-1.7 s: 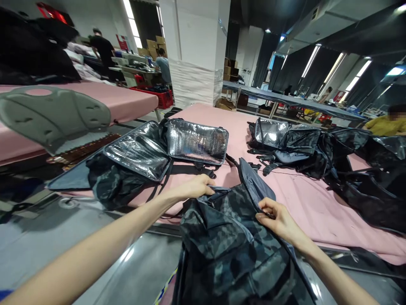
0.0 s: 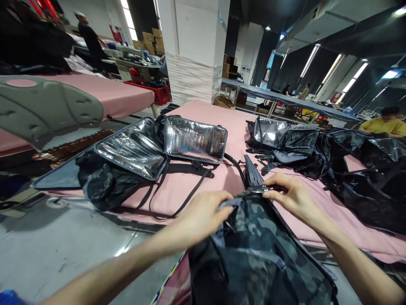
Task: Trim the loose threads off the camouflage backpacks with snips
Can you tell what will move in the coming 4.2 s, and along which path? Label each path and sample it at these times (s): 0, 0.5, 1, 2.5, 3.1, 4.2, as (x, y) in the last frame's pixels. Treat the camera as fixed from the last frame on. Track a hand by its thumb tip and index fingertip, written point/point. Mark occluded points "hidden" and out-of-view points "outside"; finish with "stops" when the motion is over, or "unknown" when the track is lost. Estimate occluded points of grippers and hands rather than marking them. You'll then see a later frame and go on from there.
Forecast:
black thread snips: (265, 190) (261, 207) (255, 208) (303, 213) (319, 194) hidden
camouflage backpack with silver lining: (257, 252) (255, 259) (254, 259) (268, 235) (283, 246) (260, 255)
left hand: (230, 210)/(236, 207) (227, 254)/(244, 236) (228, 254)/(244, 237) (218, 201)/(216, 206) (228, 221)/(226, 229) (224, 225)/(224, 236)
right hand: (261, 192)/(262, 188) (262, 209)/(261, 206) (262, 208)/(262, 206) (289, 217)/(290, 218) (313, 205)/(312, 193) (247, 225)/(245, 230)

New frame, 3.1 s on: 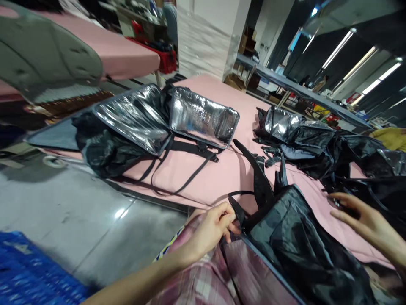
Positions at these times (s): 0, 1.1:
camouflage backpack with silver lining: (295, 250) (275, 258)
right hand: (328, 213)/(327, 198) (261, 223)/(258, 229)

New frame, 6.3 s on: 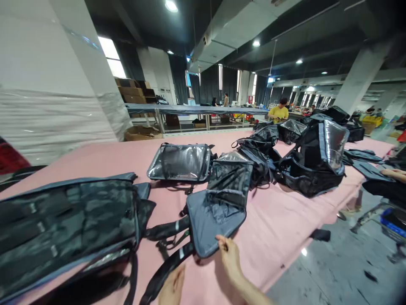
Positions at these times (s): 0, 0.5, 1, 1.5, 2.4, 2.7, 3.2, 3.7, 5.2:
black thread snips: (248, 193) (271, 222) (322, 288) outside outside (304, 238) hidden hidden outside
camouflage backpack with silver lining: (221, 200) outside outside outside outside outside (256, 289) hidden hidden
left hand: (174, 279)/(176, 276) outside outside (192, 290)/(186, 291) outside outside unknown
right hand: (222, 239)/(216, 236) outside (313, 281)/(309, 271) outside outside (292, 237)/(291, 233) (301, 196)/(298, 186) outside outside

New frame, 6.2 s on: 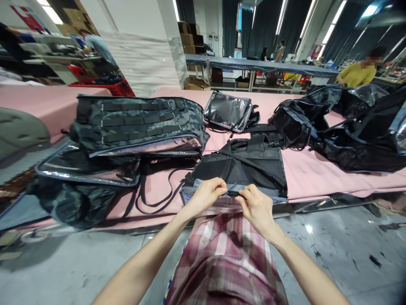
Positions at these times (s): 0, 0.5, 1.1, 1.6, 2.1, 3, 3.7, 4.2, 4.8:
black thread snips: (234, 194) (233, 195) (248, 193) (261, 197) (248, 199) (270, 194) (269, 197) stops
left hand: (225, 189)/(224, 193) (225, 188)/(224, 193) (226, 187)/(224, 199) (247, 195)/(246, 197) (241, 189)/(240, 196) (248, 184)/(247, 190) stops
right hand: (238, 197)/(238, 194) (238, 196)/(237, 195) (252, 193)/(250, 193) (265, 198)/(263, 196) (252, 200)/(251, 199) (272, 194)/(269, 191) (270, 192)/(268, 189) (268, 193)/(266, 191) (267, 192)/(265, 191)

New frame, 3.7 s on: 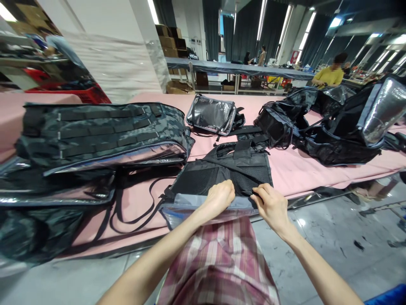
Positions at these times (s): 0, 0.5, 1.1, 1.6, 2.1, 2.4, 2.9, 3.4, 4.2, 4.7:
black thread snips: (253, 199) (251, 199) (251, 199) (253, 195) (256, 217) (260, 206) (260, 222) (257, 238) (265, 229) (256, 208)
camouflage backpack with silver lining: (221, 180) (220, 180) (221, 179) (220, 179) (222, 183) (226, 187) (224, 188) stops
left hand: (231, 189)/(232, 192) (232, 190)/(233, 195) (232, 190)/(233, 195) (235, 189)/(235, 194) (240, 203)/(235, 203) (238, 209)/(237, 214) (238, 205)/(239, 209) (244, 205)/(239, 206) (237, 203)/(238, 205) (234, 203)/(238, 207)
right hand: (253, 194)/(252, 191) (251, 195)/(250, 193) (250, 194)/(249, 193) (253, 199)/(253, 190) (264, 217)/(254, 216) (264, 205)/(260, 203) (263, 218)/(257, 214) (264, 223)/(259, 227) (264, 220)/(261, 217) (255, 206)/(255, 204)

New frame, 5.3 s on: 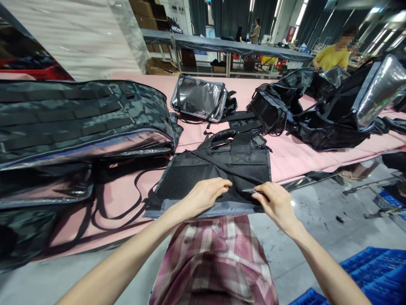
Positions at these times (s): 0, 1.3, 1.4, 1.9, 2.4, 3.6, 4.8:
black thread snips: (253, 193) (269, 211) (267, 210) (265, 210) (263, 213) (257, 208) (243, 190)
camouflage backpack with silver lining: (214, 175) (215, 179) (215, 178) (213, 179) (213, 178) (213, 176) (205, 167)
left hand: (225, 190)/(231, 188) (251, 202)/(256, 201) (250, 202)/(256, 201) (259, 209)/(257, 206) (258, 202)/(253, 207) (253, 194)/(247, 203) (226, 179)/(227, 181)
right hand: (255, 192)/(255, 191) (270, 212)/(267, 212) (269, 211)/(266, 211) (264, 211)/(263, 211) (264, 213)/(263, 213) (257, 207)/(256, 206) (244, 184)/(240, 186)

